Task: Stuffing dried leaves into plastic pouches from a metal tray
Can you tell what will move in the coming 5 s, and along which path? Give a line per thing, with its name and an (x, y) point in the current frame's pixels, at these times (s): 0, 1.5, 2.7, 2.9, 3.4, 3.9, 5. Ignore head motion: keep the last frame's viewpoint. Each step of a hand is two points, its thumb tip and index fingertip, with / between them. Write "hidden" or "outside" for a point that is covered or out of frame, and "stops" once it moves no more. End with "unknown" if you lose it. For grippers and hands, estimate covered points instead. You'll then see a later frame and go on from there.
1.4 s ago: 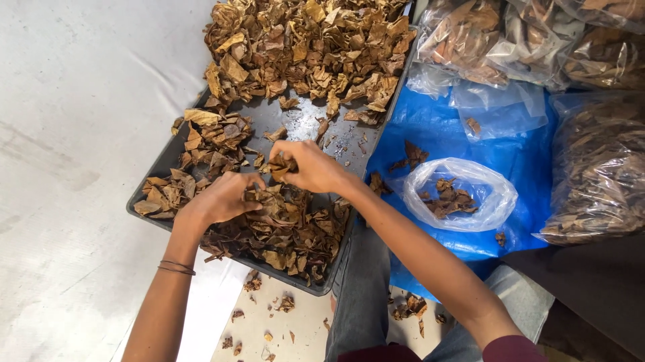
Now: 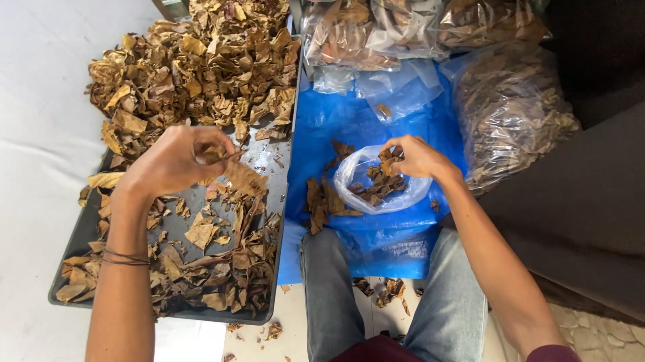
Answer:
small bunch of long dried leaves: (322, 201) (322, 201) (313, 196) (313, 194) (307, 193) (322, 157) hidden
left hand: (227, 169)/(235, 152) (381, 163)/(385, 155) (251, 165)/(256, 156) (252, 170)/(257, 162) (245, 174)/(249, 165) (237, 180)/(241, 169) (187, 216)/(191, 199)
right hand: (395, 167)/(382, 151) (408, 167)/(395, 153) (302, 219)/(317, 185) (315, 215)/(319, 200) (315, 207)/(309, 207) (333, 171)/(325, 161) (246, 190)/(244, 178)

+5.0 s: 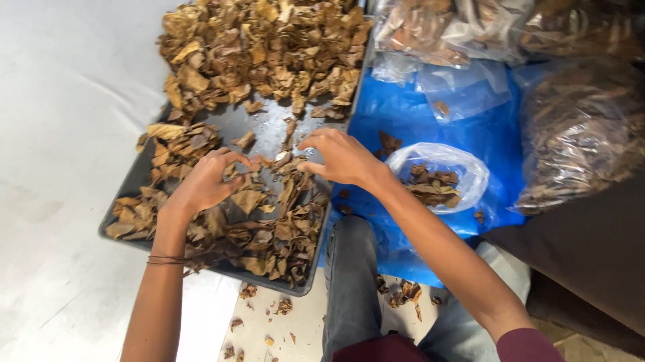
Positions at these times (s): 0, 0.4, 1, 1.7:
clump of dried leaf pieces: hidden (233, 218) (212, 237) (215, 226)
left hand: (242, 176)/(248, 161) (211, 220)/(210, 202) (201, 269)/(209, 237) (201, 241)/(212, 223)
right hand: (304, 163)/(303, 150) (260, 225)/(255, 190) (257, 242)/(226, 225) (248, 220)/(245, 219)

